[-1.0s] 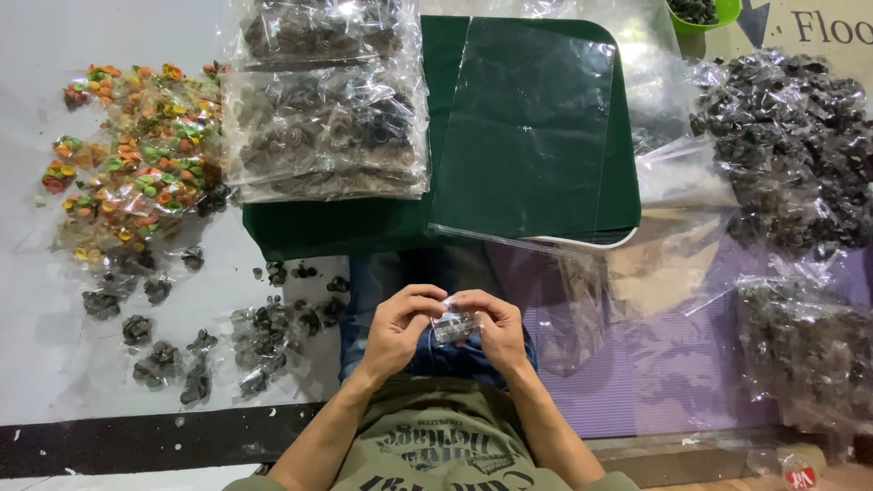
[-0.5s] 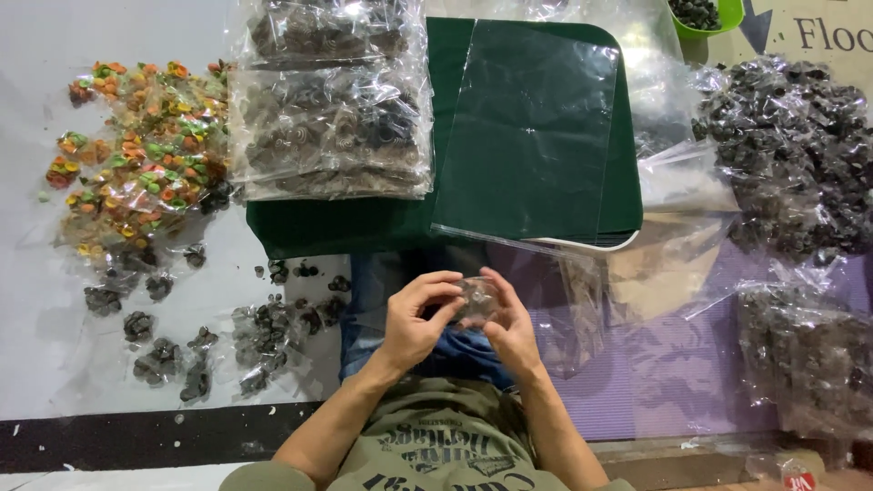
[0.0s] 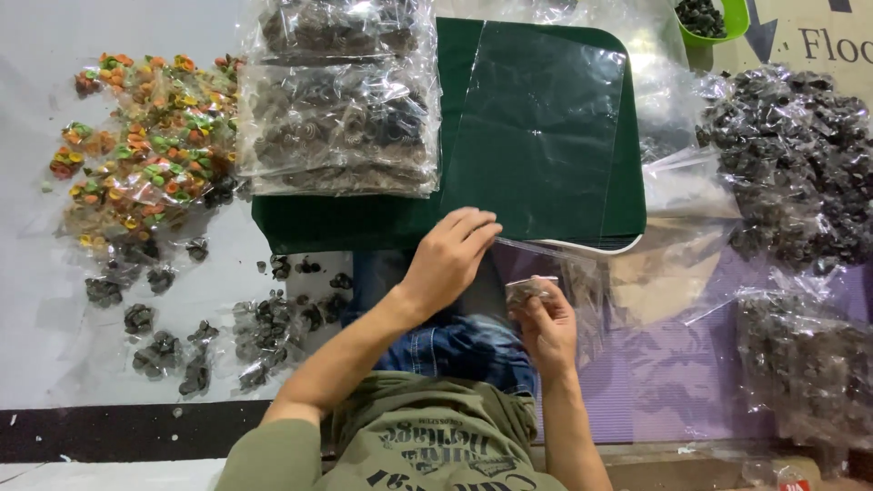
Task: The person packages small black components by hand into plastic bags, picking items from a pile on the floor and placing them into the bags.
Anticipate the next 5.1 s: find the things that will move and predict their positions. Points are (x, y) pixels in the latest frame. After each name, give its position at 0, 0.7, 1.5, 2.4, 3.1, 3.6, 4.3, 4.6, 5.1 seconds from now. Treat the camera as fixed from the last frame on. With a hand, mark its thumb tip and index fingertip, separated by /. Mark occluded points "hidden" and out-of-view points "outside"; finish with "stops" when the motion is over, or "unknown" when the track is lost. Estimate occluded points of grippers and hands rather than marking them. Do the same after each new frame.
small clear packet of black components: (529, 292) (559, 287) (544, 242) (518, 198) (511, 188) (516, 128) (512, 79) (505, 71) (501, 64)
large clear plastic bag: (536, 135) (545, 132) (550, 144) (555, 141) (555, 143) (555, 141) stops
left hand: (495, 235)/(500, 224) (519, 208)/(512, 206) (545, 210)/(541, 209) (521, 257)/(507, 254) (515, 244)/(521, 255) (522, 244)/(527, 256) (529, 246)/(533, 255) (526, 242)/(531, 252) (523, 247)/(527, 259)
right hand: (533, 301)/(535, 281) (565, 296)/(572, 273) (555, 257)/(555, 239) (531, 218)/(525, 195) (521, 211)/(512, 197) (504, 178)/(512, 143) (494, 94)/(496, 77) (499, 98)/(502, 68) (498, 89)/(512, 71)

